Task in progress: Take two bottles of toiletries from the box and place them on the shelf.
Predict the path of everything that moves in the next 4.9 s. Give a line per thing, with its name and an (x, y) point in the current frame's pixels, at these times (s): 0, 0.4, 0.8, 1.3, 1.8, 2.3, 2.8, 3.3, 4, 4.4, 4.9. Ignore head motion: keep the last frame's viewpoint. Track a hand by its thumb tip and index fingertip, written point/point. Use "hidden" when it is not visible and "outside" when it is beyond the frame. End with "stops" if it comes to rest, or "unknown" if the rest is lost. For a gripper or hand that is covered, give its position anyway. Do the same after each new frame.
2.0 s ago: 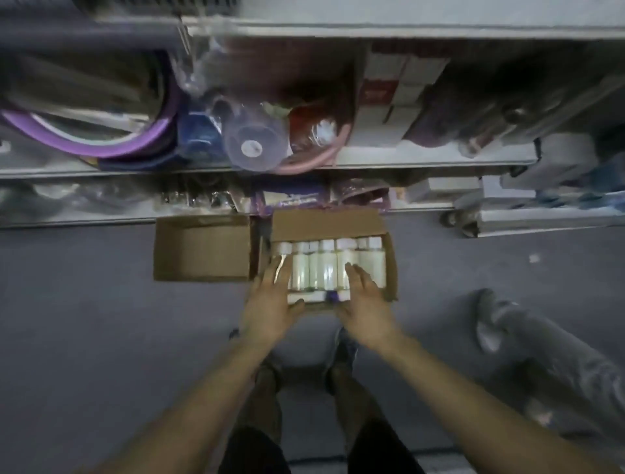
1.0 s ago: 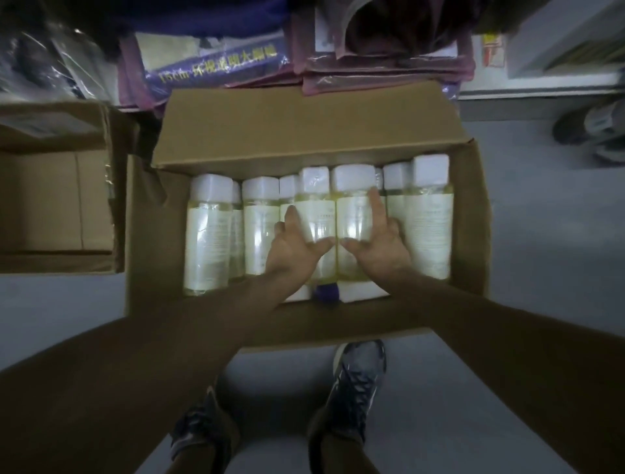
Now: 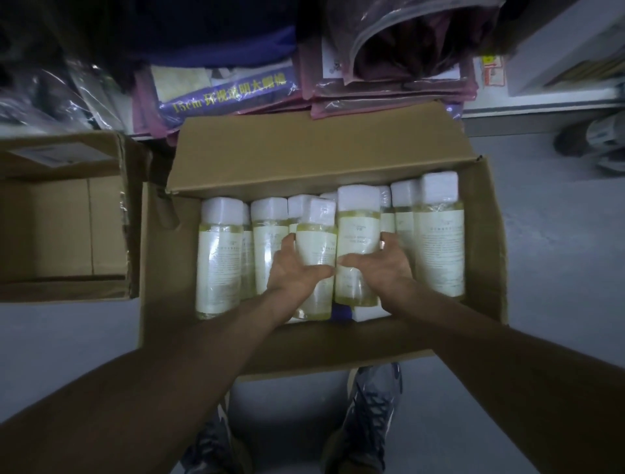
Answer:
pale yellow bottle with white cap: (315, 258) (285, 267) hidden hidden hidden hidden hidden hidden hidden hidden hidden
pale yellow bottle with white cap: (357, 245) (360, 278) hidden hidden hidden hidden hidden hidden hidden hidden hidden
left hand: (333, 265)/(296, 233) (314, 277)/(279, 234) unknown
right hand: (338, 257)/(374, 239) (328, 291)/(369, 252) unknown

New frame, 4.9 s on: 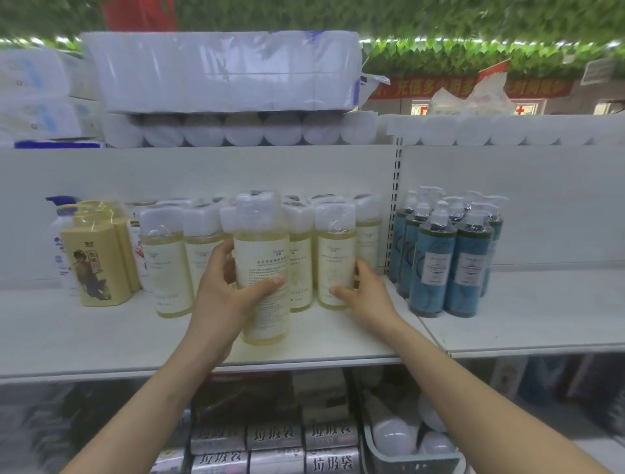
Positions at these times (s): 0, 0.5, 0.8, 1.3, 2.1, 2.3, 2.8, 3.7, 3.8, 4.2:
pale yellow bottle with white cap: (262, 269) (336, 270) (376, 278) (382, 272) (375, 261) (377, 261) (377, 257) (376, 254) (377, 253) (384, 254)
left hand: (283, 279)/(249, 238) (357, 284)/(323, 244) (394, 290)/(360, 249) (345, 251)/(340, 214) (337, 263)/(344, 202) (336, 265)/(343, 202) (337, 264)/(362, 201) (338, 264)/(360, 202) (339, 264)/(358, 199) (348, 296)/(341, 232)
right hand: (332, 288)/(343, 261) (354, 301)/(356, 265) (364, 306)/(386, 265) (365, 303)/(406, 267) (362, 294)/(394, 265) (363, 296)/(394, 267) (356, 291)/(391, 266) (362, 287)/(390, 264) (363, 287)/(392, 261) (368, 312)/(385, 274)

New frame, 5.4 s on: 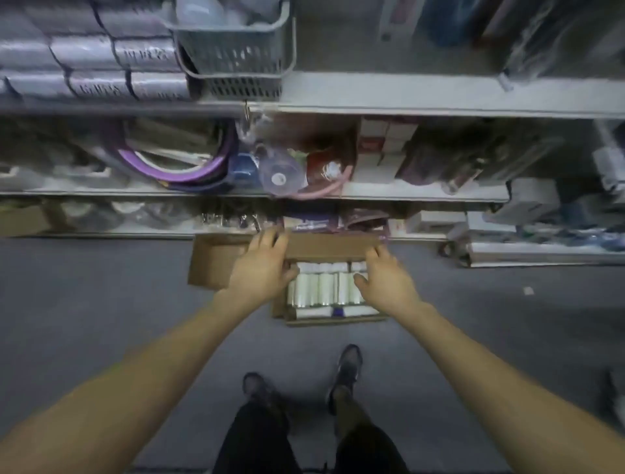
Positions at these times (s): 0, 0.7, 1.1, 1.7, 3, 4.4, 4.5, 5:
pale yellow bottle with white cap: (301, 285) (301, 285) (301, 285) (302, 286) (290, 263) hidden hidden hidden
pale yellow bottle with white cap: hidden (375, 281) (375, 281) (367, 284) (326, 262) hidden hidden hidden
left hand: (298, 268)/(286, 227) (303, 318)/(304, 293) (307, 301)/(304, 279) (312, 293)/(293, 275) (301, 273)/(283, 251) unknown
right hand: (358, 275)/(366, 252) (358, 309)/(364, 293) (368, 294)/(381, 276) (360, 292)/(378, 270) (313, 277)/(330, 246) unknown

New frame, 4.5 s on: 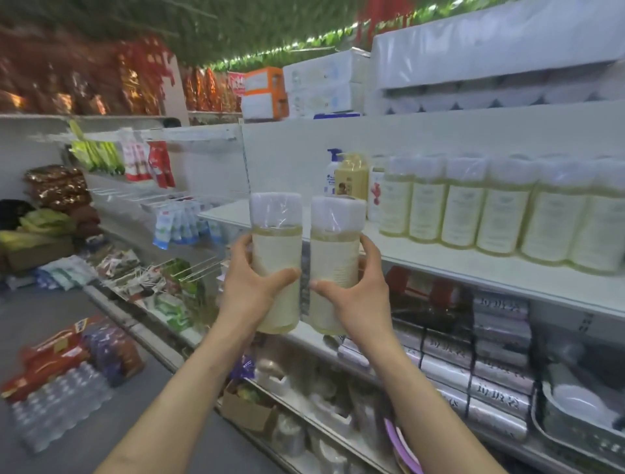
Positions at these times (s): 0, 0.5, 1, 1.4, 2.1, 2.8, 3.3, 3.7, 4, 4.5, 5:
pale yellow bottle with white cap: (276, 262) (313, 197) (326, 186) (328, 183) (319, 173) (324, 177) (382, 190) (409, 201) (418, 207) (420, 205) (415, 203)
pale yellow bottle with white cap: (335, 264) (371, 202) (380, 201) (380, 201) (382, 202) (378, 198) (375, 194) (372, 191) (382, 200) stops
left hand: (298, 270)/(258, 235) (328, 200)/(303, 180) (336, 190)/(322, 168) (337, 186)/(327, 166) (328, 175)/(319, 157) (334, 177)/(325, 160) (395, 194)/(376, 171) (375, 187)/(369, 176) (382, 212)/(369, 189) (384, 211)/(373, 188) (386, 212)/(374, 191)
right hand: (309, 281)/(355, 232) (350, 213)/(391, 181) (363, 212)/(399, 192) (361, 220)/(405, 194) (363, 220)/(404, 195) (369, 215)/(403, 195) (367, 213)/(404, 181) (389, 217)/(428, 188) (408, 228)/(432, 199) (402, 226)/(437, 206) (403, 224)/(419, 204)

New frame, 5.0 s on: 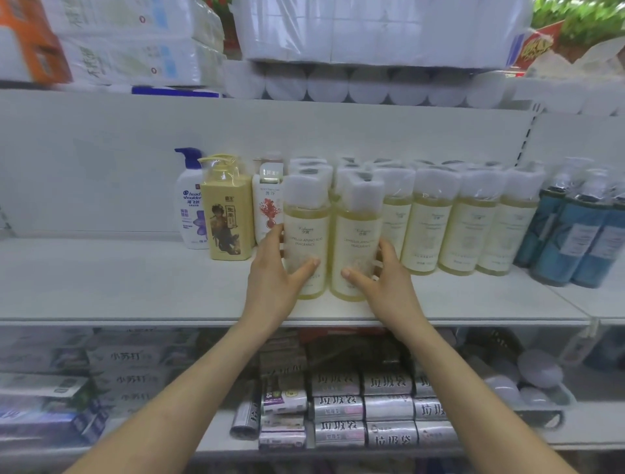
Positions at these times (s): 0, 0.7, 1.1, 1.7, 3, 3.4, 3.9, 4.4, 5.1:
left hand: (318, 256)/(287, 223) (342, 294)/(295, 251) outside/(511, 408) outside outside outside outside outside outside
right hand: (343, 269)/(360, 238) (370, 307)/(409, 268) outside/(589, 446) outside outside outside outside outside outside

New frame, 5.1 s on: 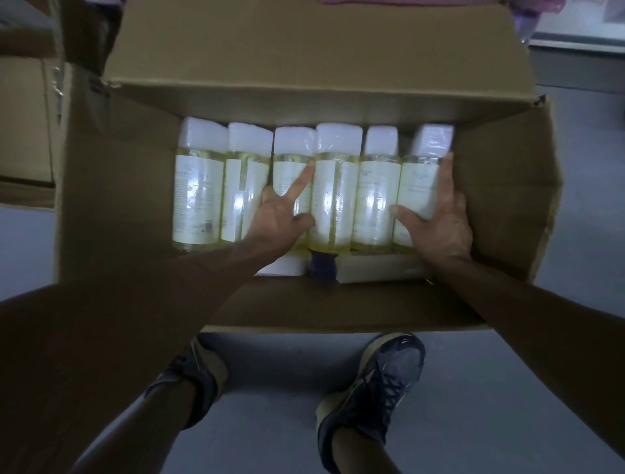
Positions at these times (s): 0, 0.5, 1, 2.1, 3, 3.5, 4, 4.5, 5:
pale yellow bottle with white cap: (293, 187) (288, 191) (281, 192) hidden hidden hidden hidden hidden hidden
pale yellow bottle with white cap: (423, 187) (418, 188) (401, 192) hidden hidden hidden hidden hidden hidden
left hand: (307, 214)/(308, 157) (307, 219)/(303, 158) (297, 225)/(296, 160) unknown
right hand: (394, 205)/(456, 154) (391, 208)/(459, 151) (382, 211)/(443, 151) unknown

